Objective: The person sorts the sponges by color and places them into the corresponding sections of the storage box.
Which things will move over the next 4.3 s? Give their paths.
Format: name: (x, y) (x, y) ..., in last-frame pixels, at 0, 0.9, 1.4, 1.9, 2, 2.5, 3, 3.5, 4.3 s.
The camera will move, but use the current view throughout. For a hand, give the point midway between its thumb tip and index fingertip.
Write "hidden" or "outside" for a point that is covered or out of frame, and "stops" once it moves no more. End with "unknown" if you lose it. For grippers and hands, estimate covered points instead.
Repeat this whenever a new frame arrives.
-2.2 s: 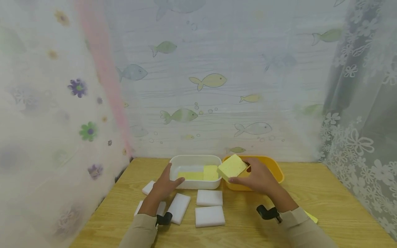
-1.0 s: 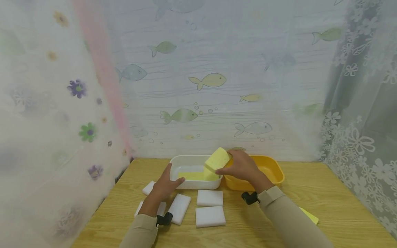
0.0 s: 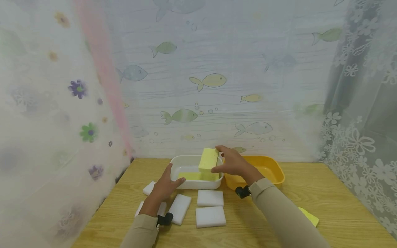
thick pale yellow sponge: (209, 160) (211, 164) (210, 166) (209, 168) (211, 170) stops
right hand: (212, 159) (213, 163) (212, 165) (211, 166) (211, 166) (212, 165) (218, 164) (224, 169) (252, 180)

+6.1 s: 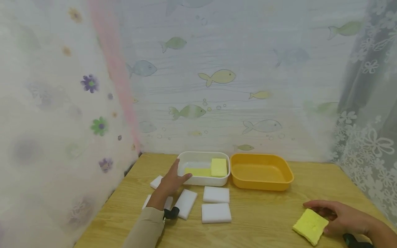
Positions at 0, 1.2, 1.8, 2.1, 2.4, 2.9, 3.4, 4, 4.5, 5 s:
thin bright yellow sponge: (310, 226) (300, 222) (294, 220) (294, 222) (295, 222) (296, 221) (293, 217) (278, 207) (270, 197) (260, 189)
right hand: (311, 216) (306, 219) (300, 219) (303, 221) (303, 221) (307, 223) (303, 218) (289, 206) (280, 198) (270, 190)

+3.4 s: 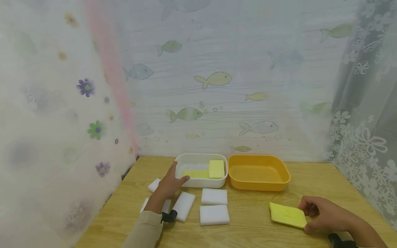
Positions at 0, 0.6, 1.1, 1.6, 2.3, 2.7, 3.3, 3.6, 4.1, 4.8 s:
thin bright yellow sponge: (288, 215) (275, 204) (266, 194) (258, 187) (243, 178) (236, 174) (229, 172) (224, 170) (220, 168) (211, 166)
right hand: (300, 218) (287, 206) (277, 198) (267, 191) (253, 182) (245, 178) (237, 175) (233, 174) (228, 170) (219, 168)

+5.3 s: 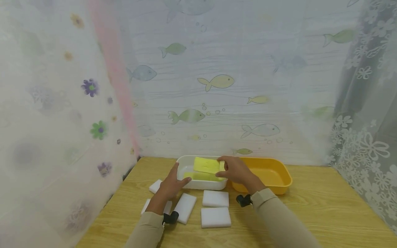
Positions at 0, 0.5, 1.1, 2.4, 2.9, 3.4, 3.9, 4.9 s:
thin bright yellow sponge: (207, 165) (201, 167) (200, 168) (196, 169) (195, 169) (196, 171) (198, 175) (198, 175)
right hand: (214, 168) (209, 170) (207, 171) (204, 171) (203, 172) (203, 171) (203, 172) (265, 163)

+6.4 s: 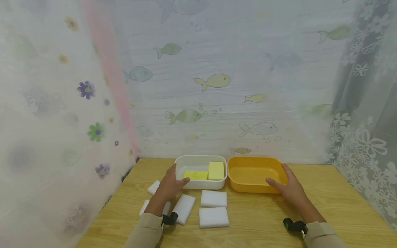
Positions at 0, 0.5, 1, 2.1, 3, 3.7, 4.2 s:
white sponge: (214, 217) (214, 217) (214, 217) (214, 217) (215, 215) (225, 196) (230, 180)
left hand: (180, 170) (186, 170) (200, 188) (204, 217) (206, 214) (216, 197) (220, 182)

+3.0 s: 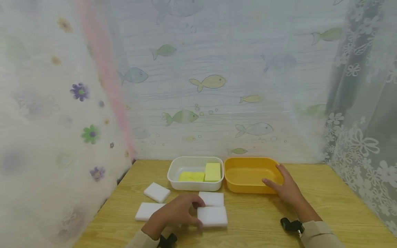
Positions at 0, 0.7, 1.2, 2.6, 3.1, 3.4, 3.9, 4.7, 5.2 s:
white sponge: (212, 216) (222, 197) (226, 181) (243, 170) (242, 165) (241, 164) (241, 164) (242, 174) (242, 174)
left hand: (203, 216) (212, 198) (217, 183) (233, 170) (233, 164) (233, 163) (232, 163) (233, 164) (229, 162)

